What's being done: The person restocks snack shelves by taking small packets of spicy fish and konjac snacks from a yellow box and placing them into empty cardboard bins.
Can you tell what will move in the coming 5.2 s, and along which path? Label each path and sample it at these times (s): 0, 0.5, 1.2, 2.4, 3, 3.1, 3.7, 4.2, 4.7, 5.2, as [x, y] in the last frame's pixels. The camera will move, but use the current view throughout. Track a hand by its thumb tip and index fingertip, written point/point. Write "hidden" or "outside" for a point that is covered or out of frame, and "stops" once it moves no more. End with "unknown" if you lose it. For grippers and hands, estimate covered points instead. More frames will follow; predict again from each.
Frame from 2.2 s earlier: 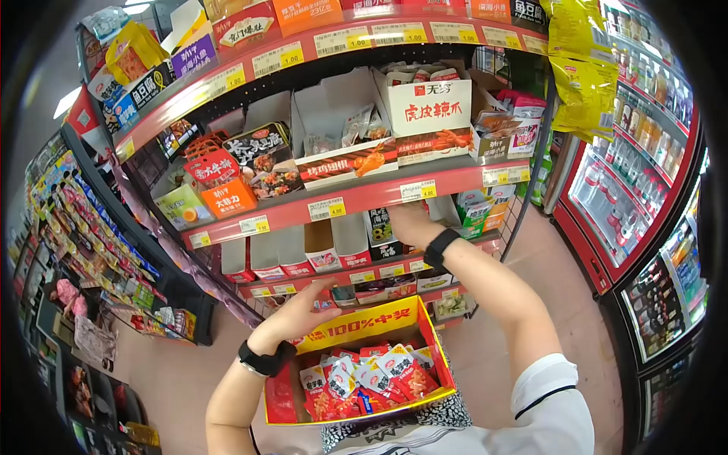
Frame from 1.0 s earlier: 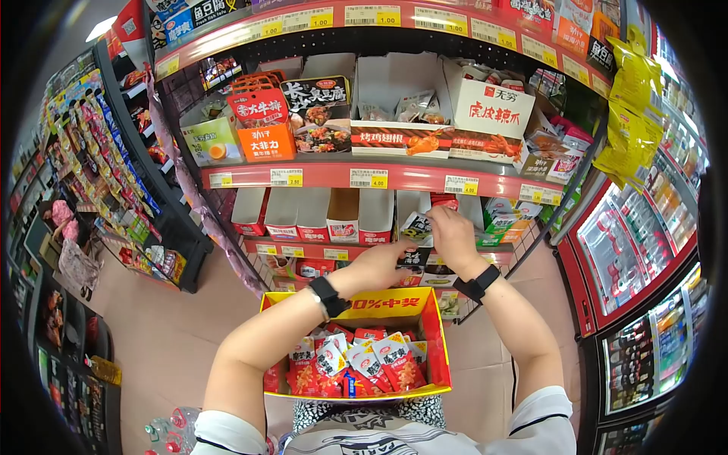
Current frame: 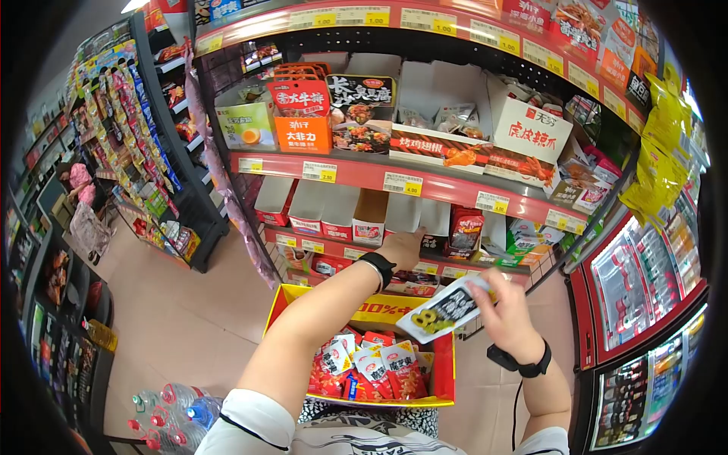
white and black seaweed snack packet: [444, 309] [383, 386] stops
dark red spicy fish packet: [464, 231] [464, 231] [464, 231] [473, 225] [463, 227] [461, 227] [462, 228] [497, 244] [533, 274] [451, 336]
dark red spicy fish packet: hidden hidden hidden hidden hidden hidden hidden [466, 242] [474, 244] [365, 352]
left hand: [415, 258]/[420, 231] [413, 260]/[417, 235] [431, 251]/[432, 244] [465, 239]/[465, 232] [467, 247]/[463, 243] [467, 249]/[464, 244] [465, 251]/[463, 245] [464, 248]/[461, 245] [468, 240]/[462, 235] [376, 334]/[360, 320]
right hand: [475, 289]/[476, 287] [420, 358]/[413, 336] [443, 405]/[459, 399] [491, 224]/[485, 212] [473, 233]/[470, 220] [470, 237]/[468, 222] [472, 233]/[468, 223] [517, 262]/[517, 257] [552, 298]/[562, 291] [478, 344]/[482, 336]

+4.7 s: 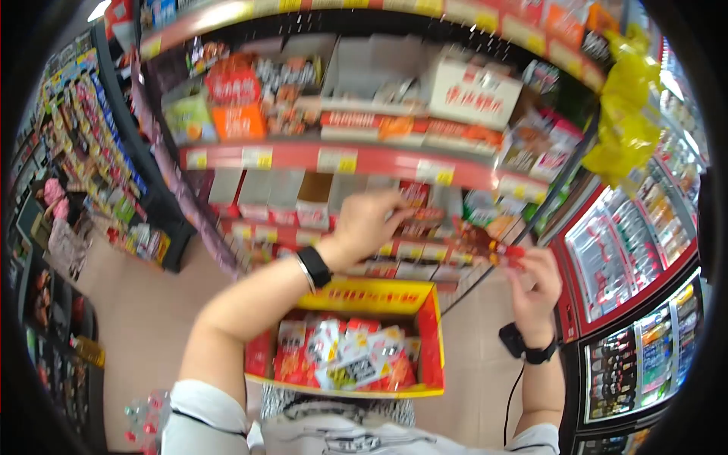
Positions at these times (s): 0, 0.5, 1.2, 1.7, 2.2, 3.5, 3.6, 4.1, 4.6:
dark red spicy fish packet: [486, 245] [402, 315] [393, 373] [387, 364] stops
dark red spicy fish packet: [416, 216] [313, 334] [336, 364] [354, 363] stops
dark red spicy fish packet: hidden [415, 205] [415, 205] [415, 205] [417, 203] [416, 213] [418, 216] [433, 228] [411, 307]
dark red spicy fish packet: hidden hidden hidden hidden hidden hidden hidden [419, 234] [319, 302]
left hand: [409, 212]/[401, 208] [318, 315]/[301, 301] [348, 352]/[344, 337] [368, 298]/[375, 280] [400, 238]/[411, 213] [408, 212]/[406, 192] [416, 217]/[412, 195] [424, 223]/[424, 212] [327, 299]/[324, 293]
right hand: [508, 270]/[518, 261] [427, 322]/[429, 313] [405, 361]/[399, 357] [433, 308]/[420, 295] [433, 228]/[430, 206] [426, 214]/[430, 207] [431, 214]/[432, 211] [442, 227]/[456, 227] [427, 298]/[435, 291]

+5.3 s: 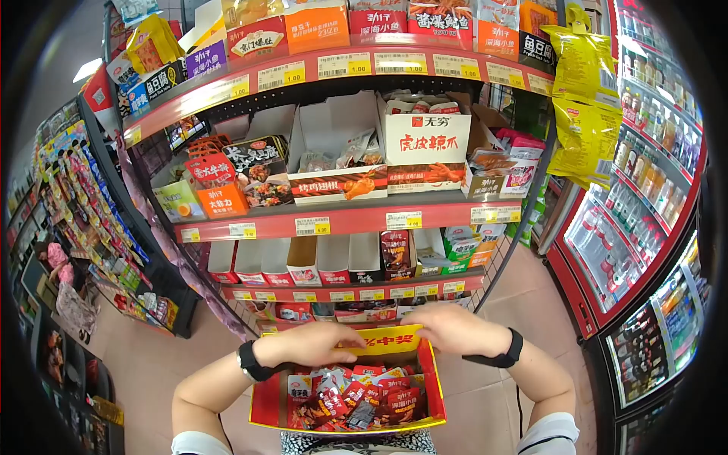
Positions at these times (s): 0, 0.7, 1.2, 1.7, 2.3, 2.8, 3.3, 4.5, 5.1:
dark red spicy fish packet: [396, 254] [395, 253] [399, 254] [400, 258] [400, 308] [388, 341] [394, 356] [381, 403] [381, 403]
dark red spicy fish packet: hidden hidden hidden hidden [386, 304] [360, 328] [318, 359] [333, 388] [333, 388]
left hand: [354, 361]/[362, 346] [385, 299]/[391, 266] [384, 305]/[392, 267] [383, 273]/[383, 260] [390, 335]/[407, 300] [367, 341]/[370, 338] [311, 374]/[312, 365] [376, 331]/[382, 313] [388, 301]/[395, 267]
right hand: [419, 333]/[407, 321] [400, 234]/[397, 226] [396, 232]/[396, 227] [409, 252]/[408, 244] [426, 292]/[420, 281] [414, 320]/[398, 305] [414, 337]/[397, 328] [425, 331]/[414, 320] [409, 261]/[401, 242]

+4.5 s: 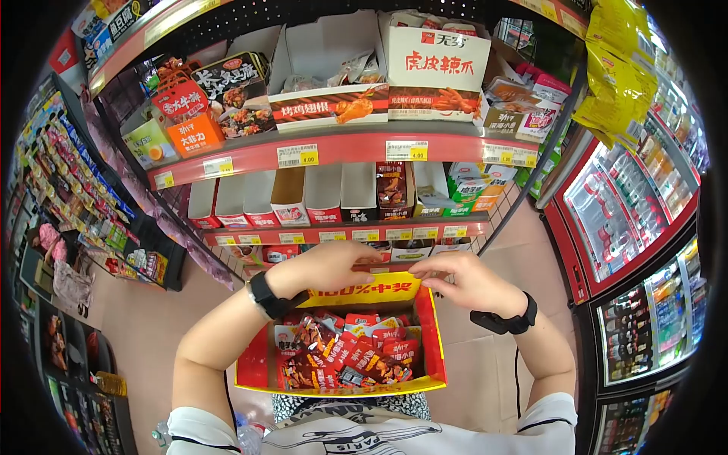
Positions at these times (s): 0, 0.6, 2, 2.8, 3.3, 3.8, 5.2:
dark red spicy fish packet: [392, 187] [392, 190] [391, 188] [390, 191] [394, 203] [396, 206] [446, 209]
left hand: [372, 281]/[378, 258] [383, 245]/[393, 205] [379, 259]/[397, 210] [382, 259]/[398, 210] [368, 205]/[372, 189] [380, 199]/[387, 190] [396, 191]/[390, 188]
right hand: [428, 283]/[416, 270] [410, 199]/[402, 177] [371, 163]/[377, 149] [389, 196]/[391, 173] [403, 209]/[395, 185] [416, 210]/[410, 201] [465, 222]/[470, 221]

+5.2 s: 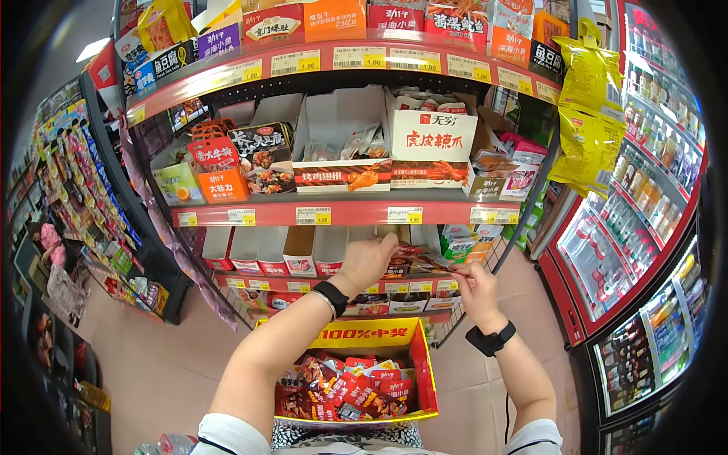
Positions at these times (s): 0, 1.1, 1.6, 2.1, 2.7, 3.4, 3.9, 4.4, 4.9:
dark red spicy fish packet: [438, 264] [394, 367] [386, 386] stops
dark red spicy fish packet: [402, 255] [289, 376] [305, 371] stops
left hand: [395, 249]/[390, 246] [301, 359]/[291, 345] [316, 347]/[318, 334] [373, 289]/[382, 267] [368, 298]/[374, 289] [369, 305]/[371, 295] [368, 304]/[371, 297] [368, 304]/[370, 296] [384, 288]/[376, 270]
right hand: [454, 275]/[459, 273] [402, 356]/[413, 346] [405, 346]/[405, 339] [407, 253]/[402, 244] [395, 260]/[389, 254] [390, 258]/[386, 251] [392, 263]/[388, 252] [389, 235]/[384, 225] [423, 278]/[421, 263]

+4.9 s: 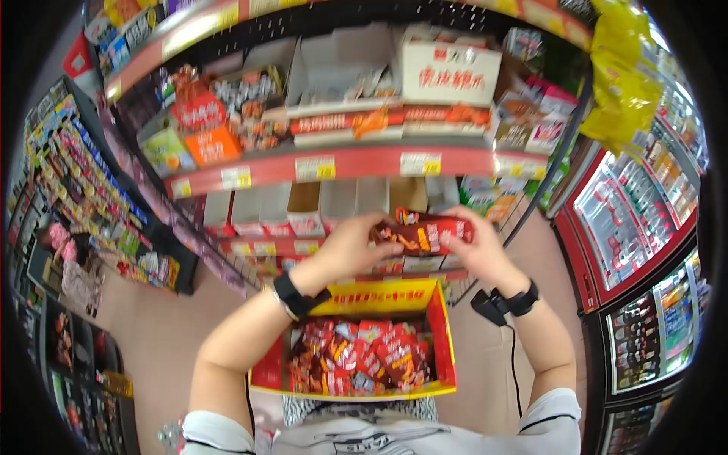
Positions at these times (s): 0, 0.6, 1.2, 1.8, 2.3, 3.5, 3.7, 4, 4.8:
dark red spicy fish packet: [436, 233] [403, 354] [409, 364] [409, 364] [409, 364] hidden hidden hidden hidden
dark red spicy fish packet: [396, 235] [336, 353] [347, 368] [347, 368] [347, 368] hidden hidden hidden hidden
yellow and white konjac packet: hidden [445, 212] [445, 212] [451, 209] [429, 267] [394, 357] [381, 366] stops
yellow and white konjac packet: hidden hidden hidden hidden [409, 280] [341, 375] stops
left hand: [398, 249]/[390, 228] [315, 348]/[319, 335] [372, 309]/[379, 294] [378, 289]/[386, 269] [408, 284]/[416, 280] [333, 362]/[345, 346] [349, 340]/[358, 322] [386, 304]/[394, 288] [456, 222]/[453, 189]
right hand: [443, 237]/[440, 219] [411, 350]/[407, 336] [458, 230]/[459, 206] [477, 212]/[476, 204] [460, 251]/[456, 251] [417, 337]/[403, 325] [438, 309]/[428, 293] [491, 244]/[491, 218] [491, 202]/[493, 199]

